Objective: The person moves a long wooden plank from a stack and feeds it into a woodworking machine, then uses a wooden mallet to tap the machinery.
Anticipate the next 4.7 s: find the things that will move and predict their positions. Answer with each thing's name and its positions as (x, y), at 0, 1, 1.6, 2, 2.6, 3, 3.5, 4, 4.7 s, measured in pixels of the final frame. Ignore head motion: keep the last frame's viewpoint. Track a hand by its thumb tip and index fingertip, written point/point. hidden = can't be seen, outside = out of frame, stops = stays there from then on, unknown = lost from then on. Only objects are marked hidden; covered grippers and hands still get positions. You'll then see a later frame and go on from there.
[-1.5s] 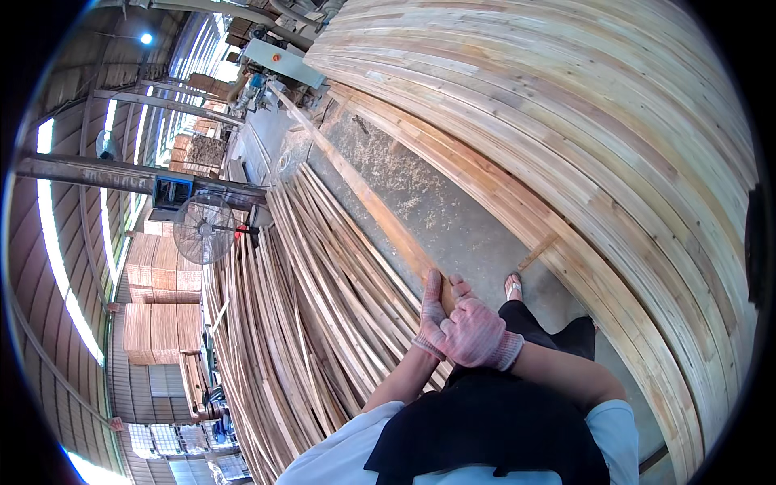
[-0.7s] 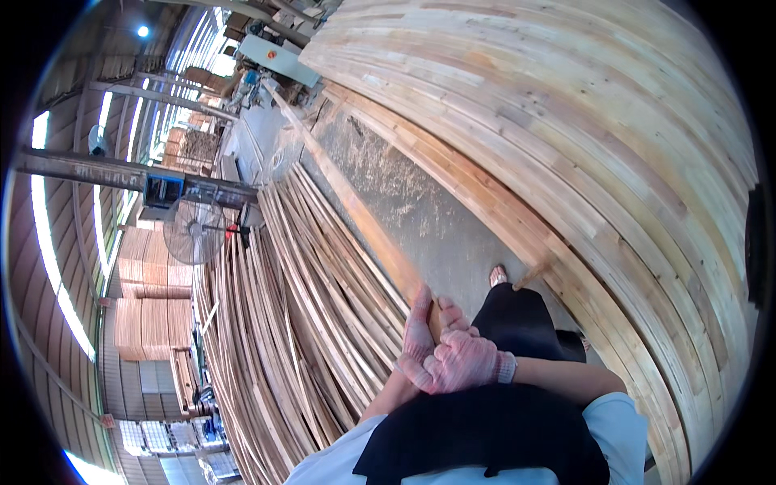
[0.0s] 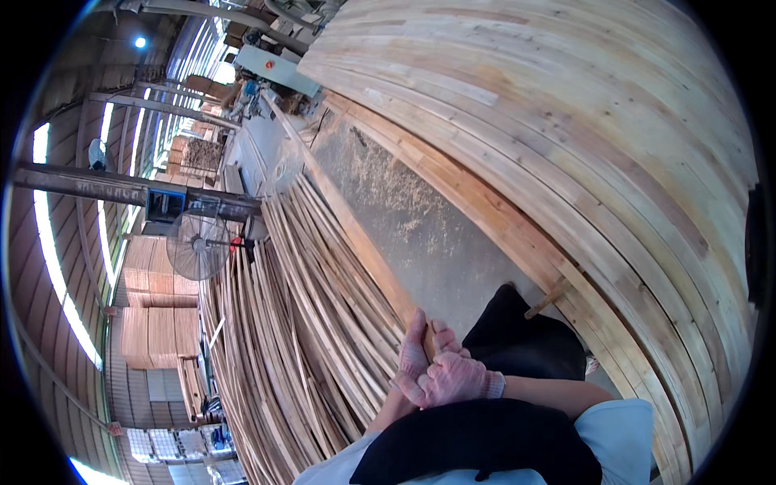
long wooden plank: (343, 216) (304, 150) (268, 116) stops
long wooden plank: hidden hidden (511, 252) (511, 253) (506, 312) (476, 306) (450, 308) (469, 278) hidden
left hand: (417, 315)/(436, 334) (329, 181)/(342, 189) (519, 311)/(520, 322) (518, 364)/(513, 377) (553, 350)/(558, 356) (526, 368)/(527, 370) (501, 377)/(503, 378) (529, 353)/(544, 346) (443, 401)/(445, 407)
right hand: (422, 393)/(409, 377) (353, 222)/(351, 214) (639, 389)/(657, 381) (639, 385)/(646, 377) (598, 468)/(609, 462) outside outside outside/(638, 481) (531, 438)/(557, 405)

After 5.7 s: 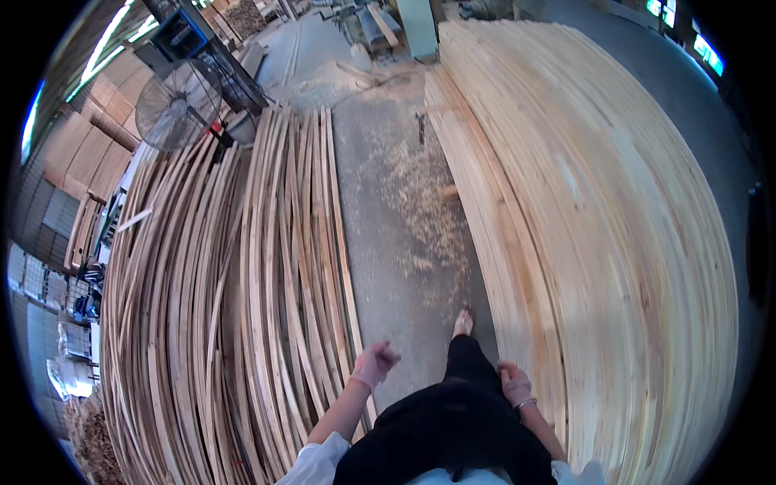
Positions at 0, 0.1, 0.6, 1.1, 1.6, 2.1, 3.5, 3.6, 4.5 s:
left hand: (385, 349)/(386, 350) (385, 334)/(386, 337) (408, 195)/(416, 197) (363, 115)/(371, 118) (379, 62)/(393, 66) (396, 37)/(400, 39) (362, 40)/(369, 45) (371, 36)/(377, 40) (387, 48)/(389, 51)
right hand: (499, 370)/(501, 361) (496, 322)/(505, 306) (392, 193)/(384, 174) (374, 101)/(372, 105) (381, 50)/(382, 47) (383, 42)/(383, 39) (381, 36)/(380, 32) (382, 34)/(381, 30) (394, 39)/(400, 43)

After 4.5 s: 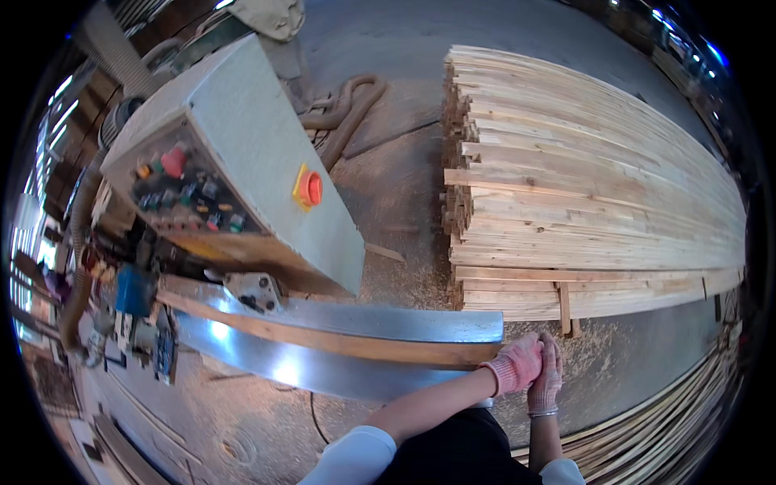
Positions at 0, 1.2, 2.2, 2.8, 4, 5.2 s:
long wooden plank: (309, 338) (220, 310) (146, 309) hidden hidden hidden
wooden-handled mallet or brush: hidden hidden (96, 253) (89, 256) (268, 318) (92, 253)
left hand: (529, 369)/(525, 366) (372, 360)/(375, 357) (146, 343)/(141, 344) (157, 350)/(165, 359) stops
right hand: (549, 348)/(544, 339) (367, 361)/(369, 339) (180, 337)/(175, 319) (87, 257)/(89, 249) (248, 304)/(257, 300) (94, 244)/(98, 248)

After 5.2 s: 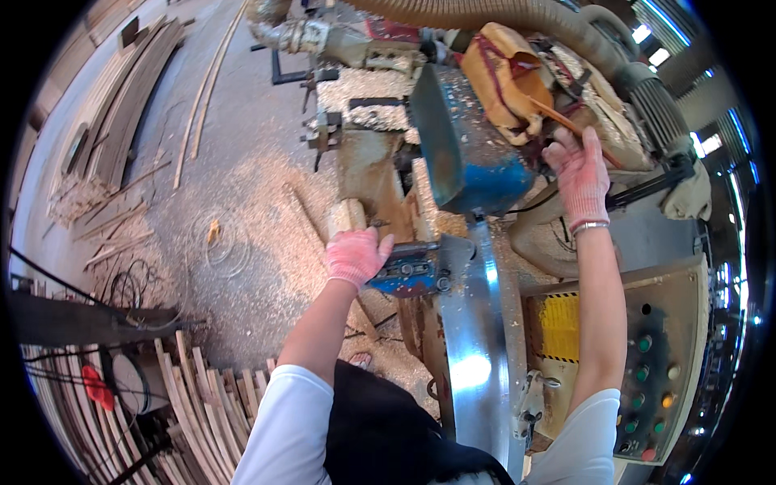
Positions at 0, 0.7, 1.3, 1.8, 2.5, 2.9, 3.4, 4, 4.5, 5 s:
left hand: (390, 238)/(369, 243) (365, 230)/(358, 227) (424, 452)/(426, 446) outside outside outside outside outside outside outside
right hand: (584, 134)/(570, 133) (429, 457)/(432, 449) outside outside outside outside outside outside outside unknown

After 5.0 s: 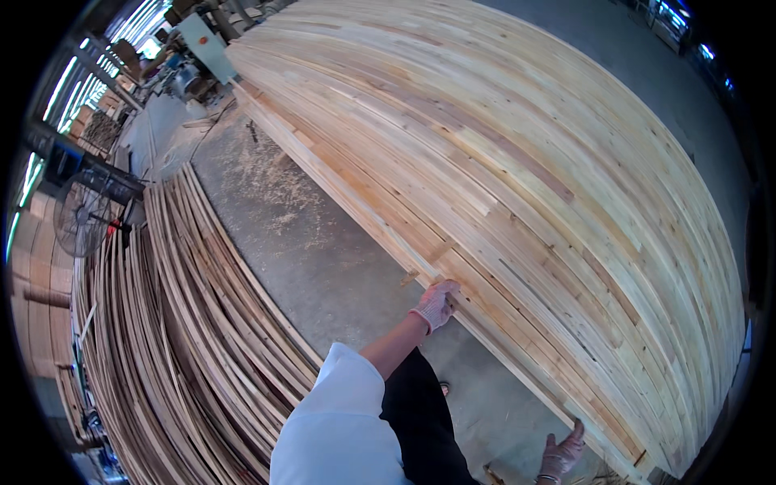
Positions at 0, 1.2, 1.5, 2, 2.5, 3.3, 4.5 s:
long wooden plank: (418, 267) (294, 237) (295, 259) (270, 234) (238, 153) (415, 372) (348, 266)
left hand: (457, 285)/(456, 284) (346, 270)/(359, 269) (391, 320)/(410, 324) (278, 192)/(289, 195) (247, 140)/(254, 141) (428, 365)/(430, 369) (322, 274)/(318, 285)
right hand: (555, 436)/(581, 422) (443, 374)/(463, 353) (435, 379)/(456, 353) (576, 473)/(575, 474) (508, 384)/(514, 397) (471, 373)/(477, 382) (471, 409)/(485, 390)

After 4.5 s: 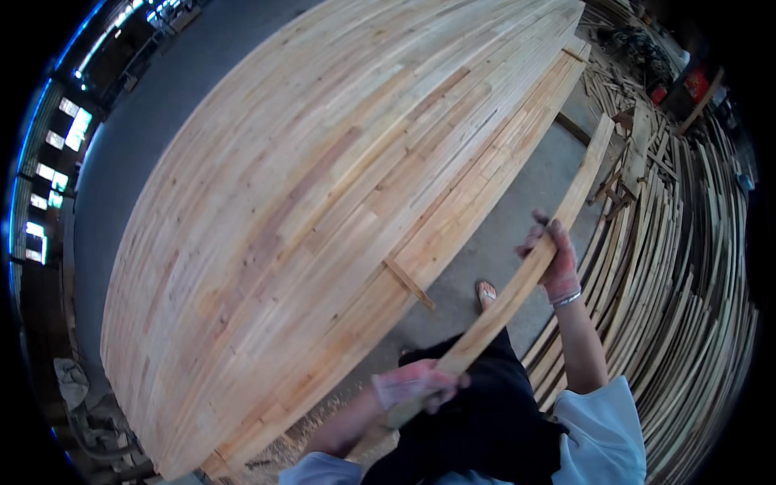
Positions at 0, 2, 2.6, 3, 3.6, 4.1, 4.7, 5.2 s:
long wooden plank: (467, 349) outside outside hidden hidden hidden hidden hidden
long wooden plank: hidden hidden hidden hidden (323, 221) (328, 264) (371, 375) (393, 378)
left hand: (457, 381)/(465, 385) (468, 354)/(460, 352) (382, 372)/(370, 367) (392, 365)/(387, 355) (442, 235)/(433, 236) (356, 205)/(369, 193) (420, 371)/(440, 347) (428, 370)/(422, 351)
right hand: (573, 217)/(552, 207) (525, 321)/(376, 294) (447, 274)/(412, 284) (485, 254)/(484, 238) (440, 94)/(428, 79) (514, 98)/(490, 73) (602, 143)/(591, 114) (563, 183)/(553, 173)

